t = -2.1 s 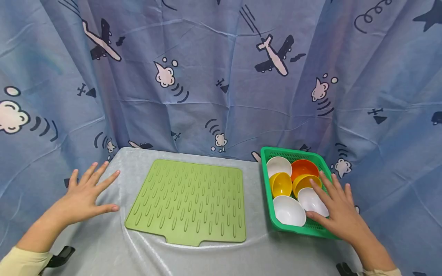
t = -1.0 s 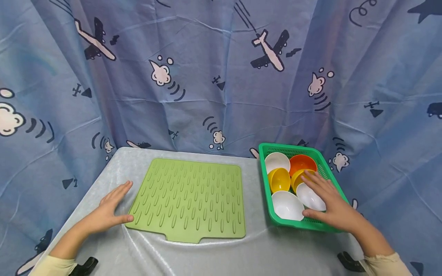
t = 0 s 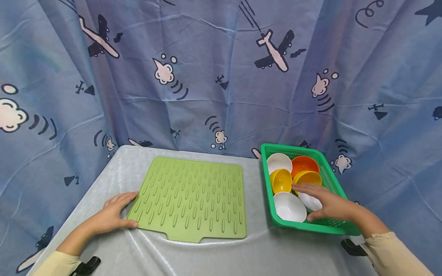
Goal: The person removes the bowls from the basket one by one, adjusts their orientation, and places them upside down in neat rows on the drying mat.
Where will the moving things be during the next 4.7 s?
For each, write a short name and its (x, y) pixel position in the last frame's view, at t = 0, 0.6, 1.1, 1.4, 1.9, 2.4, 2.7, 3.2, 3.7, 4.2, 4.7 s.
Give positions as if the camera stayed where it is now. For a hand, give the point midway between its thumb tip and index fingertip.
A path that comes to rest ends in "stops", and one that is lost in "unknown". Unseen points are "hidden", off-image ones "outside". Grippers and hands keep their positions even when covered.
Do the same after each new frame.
white bowl: (290, 208) (290, 208) (290, 208) (290, 207) (292, 206) (298, 193) (293, 190) (275, 187) (250, 190) (232, 197) (227, 200)
left hand: (146, 206) (147, 207) (148, 207) (148, 207) (148, 207) (149, 208) (149, 208) (147, 208) (146, 202) (171, 184) (206, 189)
right hand: (305, 202) (301, 206) (298, 206) (297, 206) (300, 204) (306, 193) (301, 190) (283, 188) (259, 192) (241, 198) (237, 201)

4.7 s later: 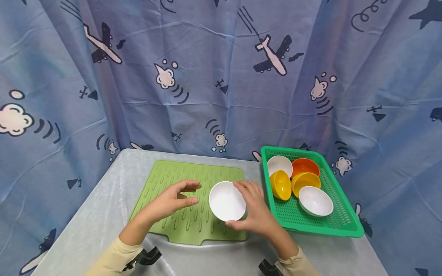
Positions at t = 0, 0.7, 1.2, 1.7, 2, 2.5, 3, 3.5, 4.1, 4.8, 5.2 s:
white bowl: (227, 202) (224, 204) (220, 201) (216, 198) (218, 201) (220, 198) (218, 198) (214, 198) (191, 189) (173, 172) (168, 166)
left hand: (206, 191) (217, 204) (215, 201) (213, 203) (215, 205) (215, 198) (212, 196) (209, 195) (187, 187) (170, 171) (167, 165)
right hand: (237, 202) (233, 205) (235, 199) (238, 198) (236, 199) (237, 197) (235, 199) (233, 198) (210, 191) (190, 173) (183, 167)

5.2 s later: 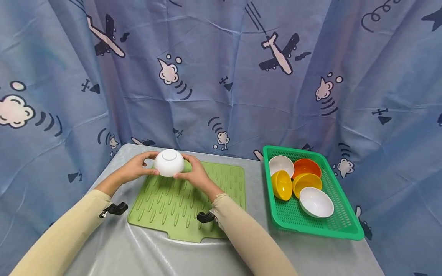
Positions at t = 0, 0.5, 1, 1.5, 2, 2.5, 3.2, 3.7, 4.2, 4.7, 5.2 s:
right hand: (184, 164) (182, 165) (180, 168) (180, 168) (181, 169) (181, 169) (185, 160) (203, 149) (257, 151) (286, 168) (289, 178)

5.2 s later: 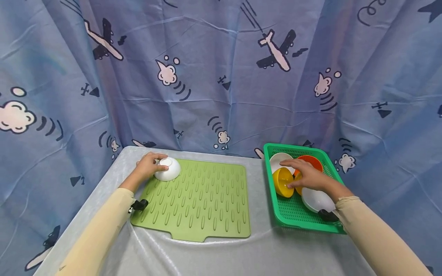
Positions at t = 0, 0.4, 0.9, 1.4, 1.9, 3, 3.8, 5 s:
yellow bowl: (283, 182) (283, 182) (285, 181) (286, 181) (288, 171) (263, 178) (239, 196) (234, 204)
left hand: (175, 162) (175, 162) (175, 162) (175, 162) (175, 162) (174, 161) (175, 161) (224, 201)
right hand: (290, 175) (292, 176) (292, 181) (290, 182) (294, 171) (269, 177) (245, 196) (240, 205)

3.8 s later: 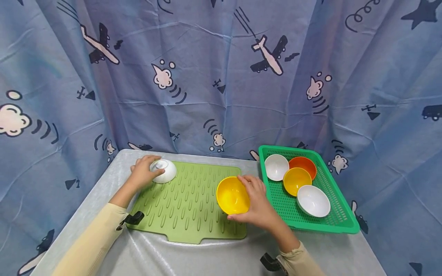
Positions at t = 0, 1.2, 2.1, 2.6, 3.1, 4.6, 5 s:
yellow bowl: (233, 196) (229, 205) (225, 206) (222, 203) (218, 197) stops
left hand: (171, 163) (219, 202) (222, 205) (218, 202) (217, 202) (214, 199) (215, 197)
right hand: (240, 196) (235, 205) (232, 207) (235, 199) (239, 195) (235, 198) (234, 199)

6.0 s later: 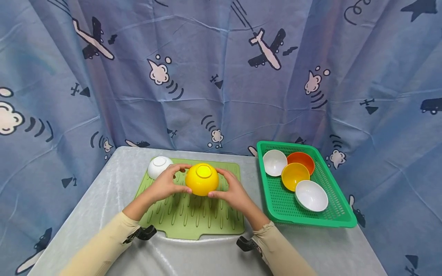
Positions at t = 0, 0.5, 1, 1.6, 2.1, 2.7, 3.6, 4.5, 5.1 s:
yellow bowl: (202, 179) (198, 167) (197, 165) (196, 168) stops
left hand: (200, 178) (197, 167) (198, 164) (197, 167) (196, 168) (202, 161) stops
right hand: (218, 180) (213, 168) (212, 165) (211, 168) (210, 168) (210, 169) (209, 166) (239, 146) (295, 160)

